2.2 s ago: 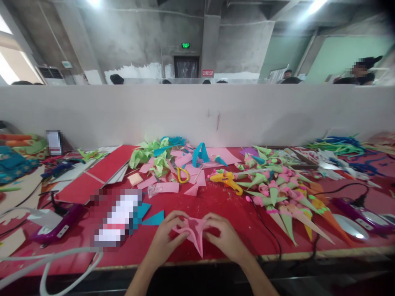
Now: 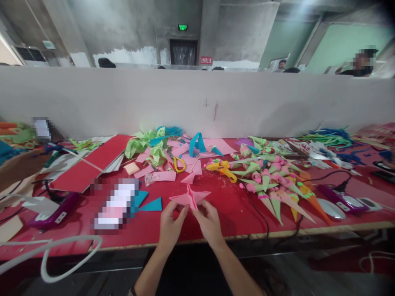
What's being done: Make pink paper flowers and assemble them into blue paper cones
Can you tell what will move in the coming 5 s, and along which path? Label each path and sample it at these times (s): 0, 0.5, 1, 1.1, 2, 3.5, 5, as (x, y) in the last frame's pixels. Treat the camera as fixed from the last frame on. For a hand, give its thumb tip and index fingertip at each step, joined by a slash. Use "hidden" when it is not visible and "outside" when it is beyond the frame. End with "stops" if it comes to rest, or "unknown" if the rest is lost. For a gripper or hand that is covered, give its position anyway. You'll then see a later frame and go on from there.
folded pink paper triangle: (190, 198) (190, 207) (188, 204) (188, 205) (186, 213) (189, 213) (198, 213)
left hand: (187, 207)/(186, 211) (190, 210)/(193, 207) (189, 207)/(189, 204) (189, 207)/(189, 204) (189, 212)/(189, 215) (183, 208)/(181, 223) (195, 220)/(199, 237)
right hand: (193, 207)/(192, 208) (192, 213)/(188, 209) (196, 203)/(198, 205) (195, 203)/(200, 205) (194, 208)/(190, 209) (193, 216)/(190, 213) (198, 214)/(201, 220)

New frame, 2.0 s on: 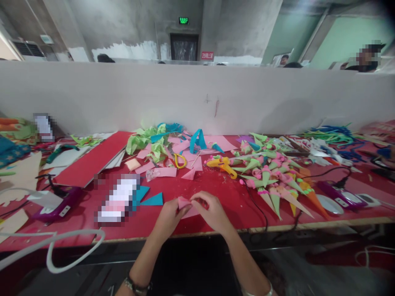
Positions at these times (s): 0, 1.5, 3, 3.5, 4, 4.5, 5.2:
folded pink paper triangle: (187, 207) (189, 207) (198, 207) (198, 205) (197, 207) (192, 222) (185, 224)
left hand: (190, 206)/(190, 209) (184, 202)/(181, 217) (196, 214)/(199, 230) (200, 212)/(199, 226) (196, 213)/(199, 228) (192, 211)/(189, 222) (181, 205)/(178, 221)
right hand: (194, 202)/(191, 203) (194, 210)/(191, 207) (199, 208)/(201, 214) (201, 205)/(203, 204) (197, 208)/(203, 219) (193, 215)/(200, 226) (187, 217)/(194, 235)

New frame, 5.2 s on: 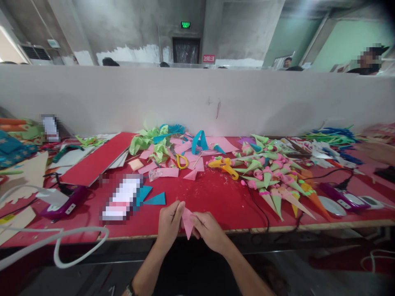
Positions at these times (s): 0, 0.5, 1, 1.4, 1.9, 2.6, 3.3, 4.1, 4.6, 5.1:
folded pink paper triangle: (188, 222) (174, 203) (174, 202) (172, 196) (180, 192) (190, 200) (193, 191) stops
thin wooden stick: (197, 163) (197, 163) (200, 171) (202, 179) (206, 189) (208, 205) (207, 200) (207, 204) (204, 210) (204, 210)
left hand: (183, 203)/(180, 219) (183, 207)/(182, 221) (181, 205)/(181, 217) (177, 201)/(176, 213) (179, 196)/(177, 211) (172, 196)/(169, 189) (190, 198)/(191, 200) (185, 193)/(186, 206) (184, 192)/(181, 205) (183, 190)/(183, 204)
right hand: (189, 215)/(196, 233) (183, 188)/(188, 202) unknown

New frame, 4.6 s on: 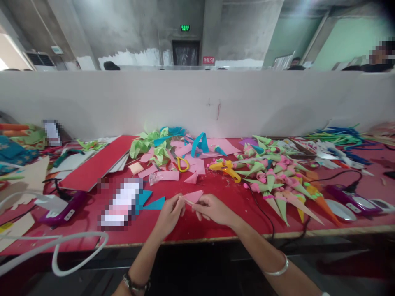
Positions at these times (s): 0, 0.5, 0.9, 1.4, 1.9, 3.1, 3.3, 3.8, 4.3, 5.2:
folded pink paper triangle: (193, 197) (194, 196) (194, 194) (190, 197) (184, 202) (189, 204) (183, 205) (189, 210) (184, 213) (184, 212)
thin wooden stick: (206, 215) (206, 215) (201, 206) (203, 212) (211, 215) (211, 210) (213, 213) stops
left hand: (185, 197)/(182, 211) (184, 194)/(184, 210) (185, 193)/(185, 206) (183, 193)/(181, 206) (178, 192)/(178, 209) (180, 200)/(174, 213) (180, 195)/(174, 214) (184, 208)/(178, 222) (182, 206)/(179, 224) (182, 205)/(181, 221)
right hand: (192, 206)/(195, 216) (190, 205)/(193, 214) (189, 203)/(194, 211) (189, 204)/(184, 198) (188, 204)/(183, 201) (186, 208)/(188, 217) (190, 208)/(187, 206) (188, 210)/(189, 215) (192, 214)/(188, 213) (192, 214)/(188, 212)

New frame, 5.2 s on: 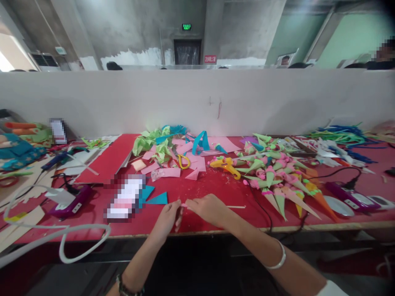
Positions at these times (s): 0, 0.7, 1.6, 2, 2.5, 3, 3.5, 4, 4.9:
folded pink paper triangle: (185, 205) (167, 190) stops
folded pink paper triangle: (193, 175) (193, 175) (190, 188) (199, 191) (199, 193) (194, 194) (188, 199) (194, 195) (188, 202)
thin wooden stick: (214, 206) (208, 180) hidden hidden hidden hidden hidden hidden (213, 212)
left hand: (182, 199)/(182, 213) (170, 195)/(165, 182) (190, 192)/(193, 196) (196, 199)/(198, 202) (190, 193)/(190, 208) (186, 189)/(182, 204) (186, 186)/(181, 199) (182, 192)/(177, 205) (184, 196)/(176, 208)
right hand: (192, 208)/(188, 206) (194, 174)/(193, 173) (196, 194)/(196, 176) (195, 198)/(187, 194) (194, 198)/(188, 203) (190, 197)/(188, 202) (192, 201)/(186, 194) (190, 199)/(188, 209) (188, 206)/(186, 207)

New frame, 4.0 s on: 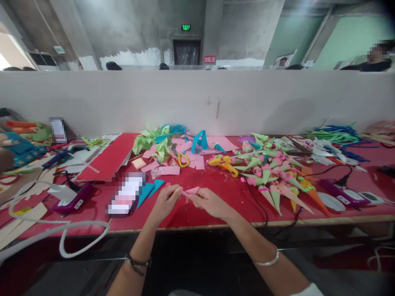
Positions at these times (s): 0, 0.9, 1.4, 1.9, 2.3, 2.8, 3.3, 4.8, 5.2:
folded pink paper triangle: (193, 191) (187, 197) (187, 206) (184, 204) (188, 194) (179, 201) (166, 193) (182, 193) (184, 195)
thin wooden stick: hidden (211, 205) (211, 204) (211, 204) (212, 199) (203, 199) (199, 177) (210, 178) (210, 178)
left hand: (182, 187)/(176, 200) (183, 191)/(175, 203) (185, 207)/(176, 216) (177, 197)/(174, 216) (154, 186)/(149, 174) (178, 199)/(179, 202) (163, 192)/(164, 191) (181, 198)/(178, 201) (176, 196)/(176, 198)
right hand: (189, 194)/(187, 204) (188, 200)/(185, 202) (189, 206)/(190, 214) (190, 205)/(192, 206) (193, 197)/(193, 198) (183, 202)/(184, 203) (189, 181)/(188, 169) (184, 197)/(181, 189) (189, 196)/(186, 189)

